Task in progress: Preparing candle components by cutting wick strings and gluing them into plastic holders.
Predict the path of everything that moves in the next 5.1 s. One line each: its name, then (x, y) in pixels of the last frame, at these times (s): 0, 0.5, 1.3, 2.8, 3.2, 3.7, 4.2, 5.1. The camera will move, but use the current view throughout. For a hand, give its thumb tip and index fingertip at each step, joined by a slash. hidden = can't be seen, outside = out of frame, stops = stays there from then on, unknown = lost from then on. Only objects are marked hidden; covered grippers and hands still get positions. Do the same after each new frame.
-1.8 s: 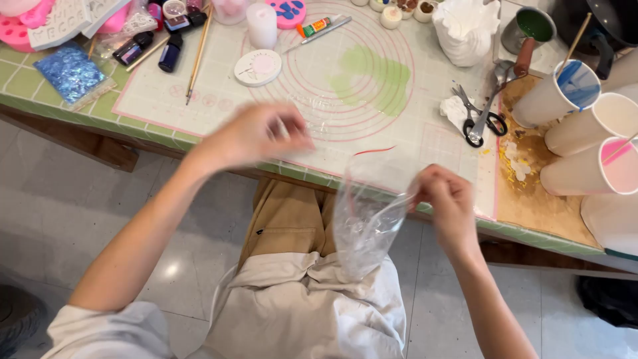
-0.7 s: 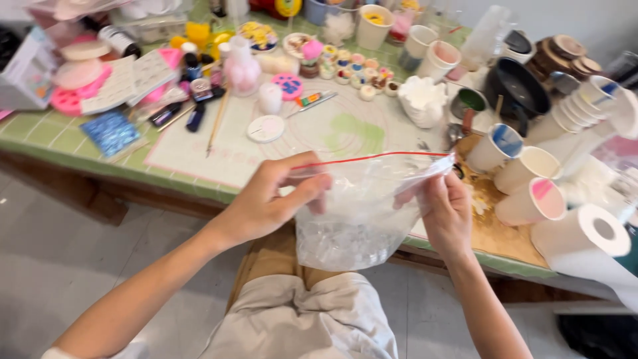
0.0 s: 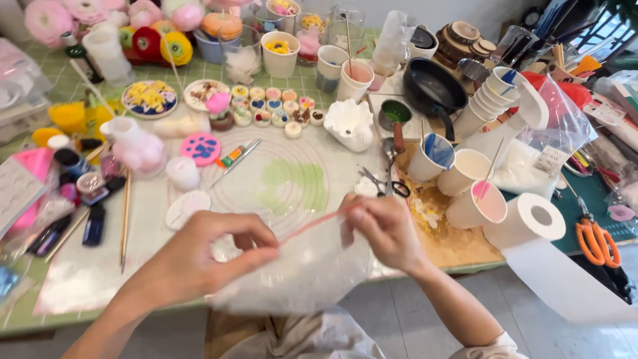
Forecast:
clear zip bag with red seal: (302, 269) (295, 178) (302, 197) outside hidden hidden hidden hidden
left hand: (268, 255)/(268, 252) (304, 155)/(294, 163) (261, 204)/(248, 208) outside (40, 191)/(26, 186) (95, 220)/(89, 216) stops
right hand: (351, 210)/(350, 230) (325, 163)/(327, 176) (366, 155)/(357, 177) (330, 211)/(327, 225) (326, 211)/(322, 224) (323, 216)/(321, 229) stops

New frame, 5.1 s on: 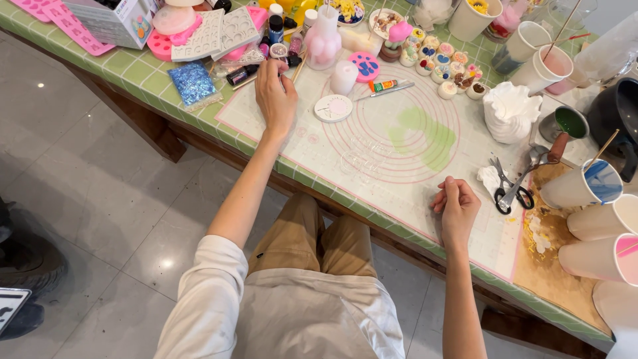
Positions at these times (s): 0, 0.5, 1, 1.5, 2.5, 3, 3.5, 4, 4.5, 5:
bundle of white wick string: hidden hidden hidden hidden (287, 76) (271, 96) (401, 160) (410, 186) (413, 191) (411, 194)
small bag of metal wick tabs: hidden hidden hidden hidden (312, 88) (266, 81) (268, 95) stops
left hand: (284, 79)/(283, 70) (280, 63)/(281, 54) outside outside (283, 94)/(284, 101) (271, 110)/(265, 95) (399, 170)/(397, 171) (412, 199)/(412, 191) (407, 192)/(409, 188) (404, 186)/(403, 190)
right hand: (449, 178)/(440, 189) (449, 177)/(439, 187) (449, 179)/(439, 188) (446, 183)/(436, 191) (442, 180)/(436, 185) (413, 212)/(411, 212) (437, 183)/(428, 172) (417, 192)/(411, 180) (426, 191)/(424, 184) (436, 201)/(448, 172)

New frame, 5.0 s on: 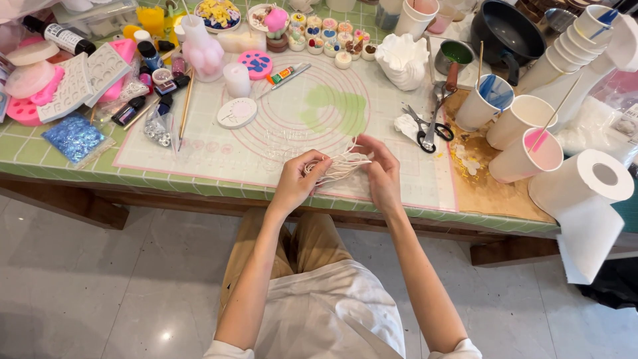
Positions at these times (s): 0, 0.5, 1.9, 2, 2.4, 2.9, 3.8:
bundle of white wick string: (339, 167) (344, 170) (341, 163) (342, 162) (339, 162) (286, 129) (346, 159)
left hand: (328, 162)/(331, 166) (333, 169)/(333, 169) (326, 152)/(326, 154) (324, 151)/(325, 154) (321, 153)/(321, 155) (260, 124)/(265, 126) (392, 171)/(383, 168)
right hand: (364, 164)/(363, 134) (371, 151)/(368, 166) (397, 136)/(395, 113) (397, 138)/(403, 114) (391, 143)/(387, 127) (409, 138)/(395, 134) (411, 148)/(406, 141)

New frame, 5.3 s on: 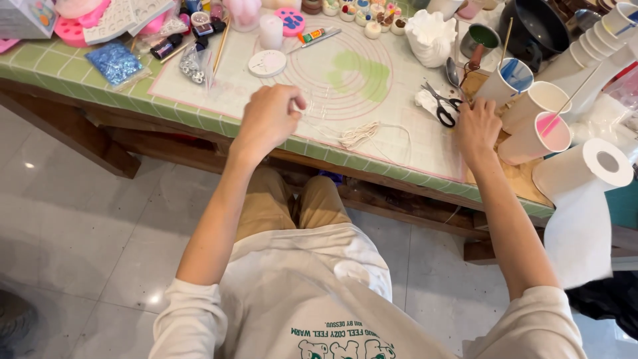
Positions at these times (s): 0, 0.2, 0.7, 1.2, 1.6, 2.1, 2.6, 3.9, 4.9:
bundle of white wick string: (359, 136) (358, 135) (357, 132) (362, 131) (360, 131) (363, 131) (365, 126) (367, 131) (347, 143)
black-handled scissors: (443, 104) (443, 104) (443, 106) (455, 91) (426, 97) (453, 91) (459, 110) (462, 104) (412, 157)
crumpled white tissue: (427, 101) (427, 101) (427, 101) (426, 100) (439, 100) (466, 96) (461, 97) (465, 99) (462, 107)
left hand: (297, 111)/(301, 107) (307, 120)/(309, 113) (307, 110)/(303, 100) (349, 112)/(352, 108) (377, 107)/(376, 110) (353, 112)/(356, 112) (359, 115)/(360, 115) (366, 125)/(367, 126) (407, 134)/(403, 132)
right hand: (464, 120)/(463, 113) (453, 114)/(452, 109) (461, 120)/(460, 112) (468, 105)/(446, 113) (417, 103)/(417, 103) (447, 108)/(458, 104) (446, 113)/(436, 121) (459, 106)/(447, 109) (397, 163)/(397, 179)

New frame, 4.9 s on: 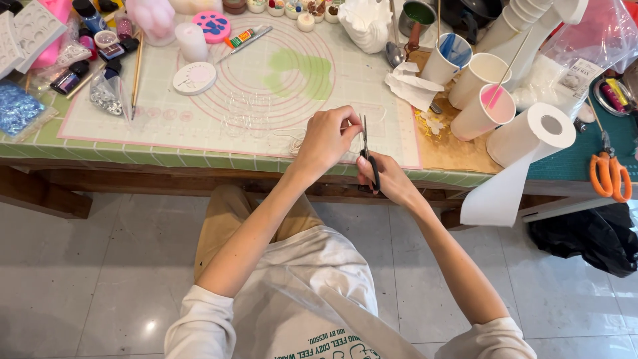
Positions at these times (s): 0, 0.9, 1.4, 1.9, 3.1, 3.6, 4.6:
black-handled scissors: (368, 155) (369, 156) (368, 163) (368, 165) (378, 134) (394, 125) (405, 130)
left hand: (361, 127)/(357, 125) (358, 130)/(354, 131) (347, 148)/(353, 135) (347, 148)/(352, 141) (344, 126)/(347, 125) (351, 129)/(351, 130) (364, 139)/(366, 139)
right hand: (358, 158)/(361, 173) (358, 159)/(374, 184) (358, 161)/(376, 188) (360, 161)/(374, 189) (365, 142)/(366, 127) (369, 139)/(367, 139) (374, 138)/(370, 134)

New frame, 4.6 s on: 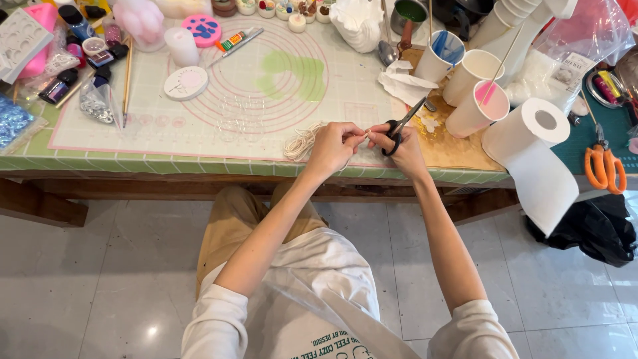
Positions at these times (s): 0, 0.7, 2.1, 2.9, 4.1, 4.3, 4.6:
black-handled scissors: (402, 126) (405, 127) (386, 161) (372, 160) (369, 162) stops
left hand: (361, 136)/(363, 136) (358, 141)/(361, 139) (362, 134)/(356, 135) (352, 138)/(354, 138) (348, 144)/(354, 136) (348, 148)/(354, 138) (343, 148)/(350, 136)
right hand: (371, 135)/(368, 131) (372, 133)/(370, 135) (377, 167)/(380, 183) (362, 164)/(378, 186) (362, 154)/(372, 181) (363, 152)/(370, 182) (359, 156)/(370, 183)

